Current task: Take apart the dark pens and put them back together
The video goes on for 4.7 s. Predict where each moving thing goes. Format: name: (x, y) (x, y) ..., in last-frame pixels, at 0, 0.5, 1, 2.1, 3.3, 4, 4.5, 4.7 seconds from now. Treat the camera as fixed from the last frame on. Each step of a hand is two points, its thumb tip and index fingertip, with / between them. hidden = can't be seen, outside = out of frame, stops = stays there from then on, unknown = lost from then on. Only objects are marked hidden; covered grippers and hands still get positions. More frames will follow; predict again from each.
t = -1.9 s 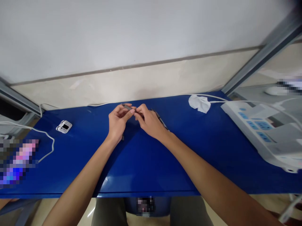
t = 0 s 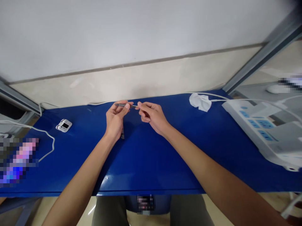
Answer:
dark pen with grey grip: (132, 106) (142, 105) (146, 106) (148, 104) (123, 126) (124, 129) stops
dark pen with grey grip: (161, 119) (161, 119) (161, 119) (161, 119) (161, 119) (145, 119) (142, 107) (140, 108)
left hand: (130, 104)/(128, 102) (141, 114)/(139, 110) (140, 111)/(138, 112) (119, 101)/(121, 104) (125, 114)/(128, 110) (126, 112)/(127, 110) stops
right hand: (140, 101)/(141, 110) (142, 98)/(146, 105) (153, 92)/(152, 100) (162, 87)/(154, 100) (148, 111)/(151, 107) (140, 116)/(145, 115) (139, 106)/(139, 108) (136, 109)/(137, 108)

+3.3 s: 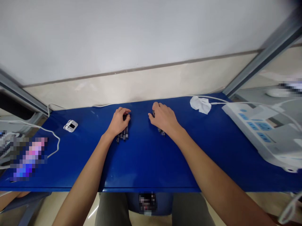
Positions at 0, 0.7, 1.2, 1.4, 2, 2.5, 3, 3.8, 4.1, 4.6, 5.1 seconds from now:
dark pen with grey grip: (162, 131) (148, 121) (145, 109) (143, 110) (140, 112) (139, 114) (139, 112) (138, 112) (137, 110) (137, 112) (134, 110)
left hand: (128, 115)/(131, 112) (130, 114)/(130, 112) (129, 113)/(129, 113) (130, 113)/(130, 112) (137, 110)/(139, 105) (136, 108)/(133, 109) (138, 110)/(138, 107) (136, 107)/(133, 112) (138, 109)/(135, 106) (136, 109)/(133, 107) (125, 103)/(123, 103)
right hand: (150, 113)/(153, 109) (143, 118)/(147, 117) (142, 108)/(142, 110) (139, 111)/(140, 110) (138, 113)/(135, 113) (136, 115)/(137, 118) (138, 113)/(139, 117) (137, 115)/(139, 114) (138, 112)/(140, 116) (138, 113)/(139, 116) (138, 114)/(133, 110)

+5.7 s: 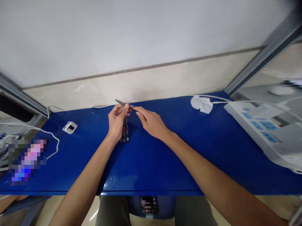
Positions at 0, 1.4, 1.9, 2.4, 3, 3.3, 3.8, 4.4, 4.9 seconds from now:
dark pen with grey grip: (133, 109) (137, 111) (137, 111) (136, 110) (136, 109) (139, 106) (157, 110) (159, 115) (158, 115)
left hand: (128, 104)/(127, 107) (135, 109)/(136, 109) (134, 108)/(136, 108) (134, 107)/(135, 107) (134, 107)/(135, 106) (132, 106)/(134, 105) (118, 101)/(126, 104) (121, 102)/(127, 106) (124, 103)/(128, 107)
right hand: (138, 114)/(133, 108) (138, 114)/(139, 115) (138, 113)/(138, 113) (139, 112)/(139, 117) (139, 109)/(138, 116) (144, 103)/(145, 109) (166, 91)/(162, 105) (166, 98)/(168, 108) (165, 97)/(168, 107)

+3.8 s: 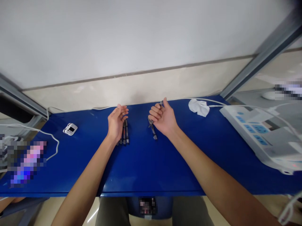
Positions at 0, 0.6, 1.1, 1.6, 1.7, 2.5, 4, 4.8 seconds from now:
dark pen with grey grip: (156, 114) (158, 118) (158, 119) (157, 115) (157, 115) (145, 110) (130, 132) (130, 132)
dark pen with grey grip: (152, 129) (152, 129) (152, 129) (152, 129) (152, 129) (152, 129) (146, 118) (159, 103)
left hand: (119, 104)/(126, 107) (122, 106)/(128, 109) (124, 106)/(129, 110) (125, 107)/(129, 110) (127, 107)/(130, 110) (139, 117)/(141, 114) (131, 122)/(135, 118) (131, 115)/(132, 114)
right hand: (165, 96)/(162, 109) (165, 102)/(167, 111) (164, 101)/(167, 111) (167, 96)/(166, 110) (167, 96)/(167, 111) (151, 102)/(147, 109) (145, 118)/(145, 113) (153, 106)/(154, 101)

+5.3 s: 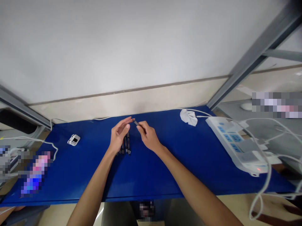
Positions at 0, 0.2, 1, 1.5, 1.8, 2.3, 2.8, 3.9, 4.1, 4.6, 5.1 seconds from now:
dark pen with grey grip: (141, 128) (136, 129) (133, 129) (134, 131) (133, 130) (133, 132) (132, 129) stops
left hand: (130, 125)/(131, 118) (130, 125)/(133, 119) (130, 125)/(130, 123) (127, 122)/(129, 121) (129, 125)/(133, 120) (130, 126)/(131, 124) (129, 125)/(132, 123) (129, 124)/(129, 123) stops
right hand: (138, 127)/(138, 127) (136, 129)/(134, 131) (131, 132)/(132, 130) (130, 131)/(136, 135) (131, 129)/(135, 137) (128, 132)/(132, 138) (131, 129)/(136, 137) (131, 129)/(131, 135) (133, 126)/(131, 133) (133, 129)/(133, 132) (134, 128)/(135, 132)

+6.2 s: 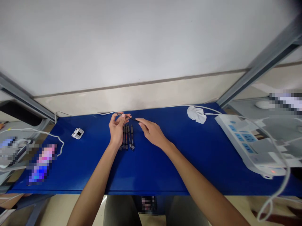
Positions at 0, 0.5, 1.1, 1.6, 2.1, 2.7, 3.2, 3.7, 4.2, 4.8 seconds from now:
dark pen with grey grip: (135, 120) (135, 120) (139, 122) (140, 124) (139, 124) (140, 124) (140, 124) (141, 123) (142, 121) (153, 117)
left hand: (124, 114)/(123, 114) (122, 114)/(121, 113) (136, 120)/(136, 119) (138, 122)/(137, 118) (137, 121)/(134, 113) (135, 121)/(132, 113) (134, 119)/(134, 118) (132, 118)/(133, 116) (131, 117)/(132, 115) (129, 117)/(131, 116)
right hand: (141, 124)/(135, 119) (141, 123)/(136, 120) (139, 125)/(139, 123) (138, 125)/(141, 128) (139, 125)/(139, 126) (139, 124)/(139, 125) (139, 124)/(139, 125) (140, 123)/(140, 127) (144, 117)/(144, 124) (158, 109)/(157, 112)

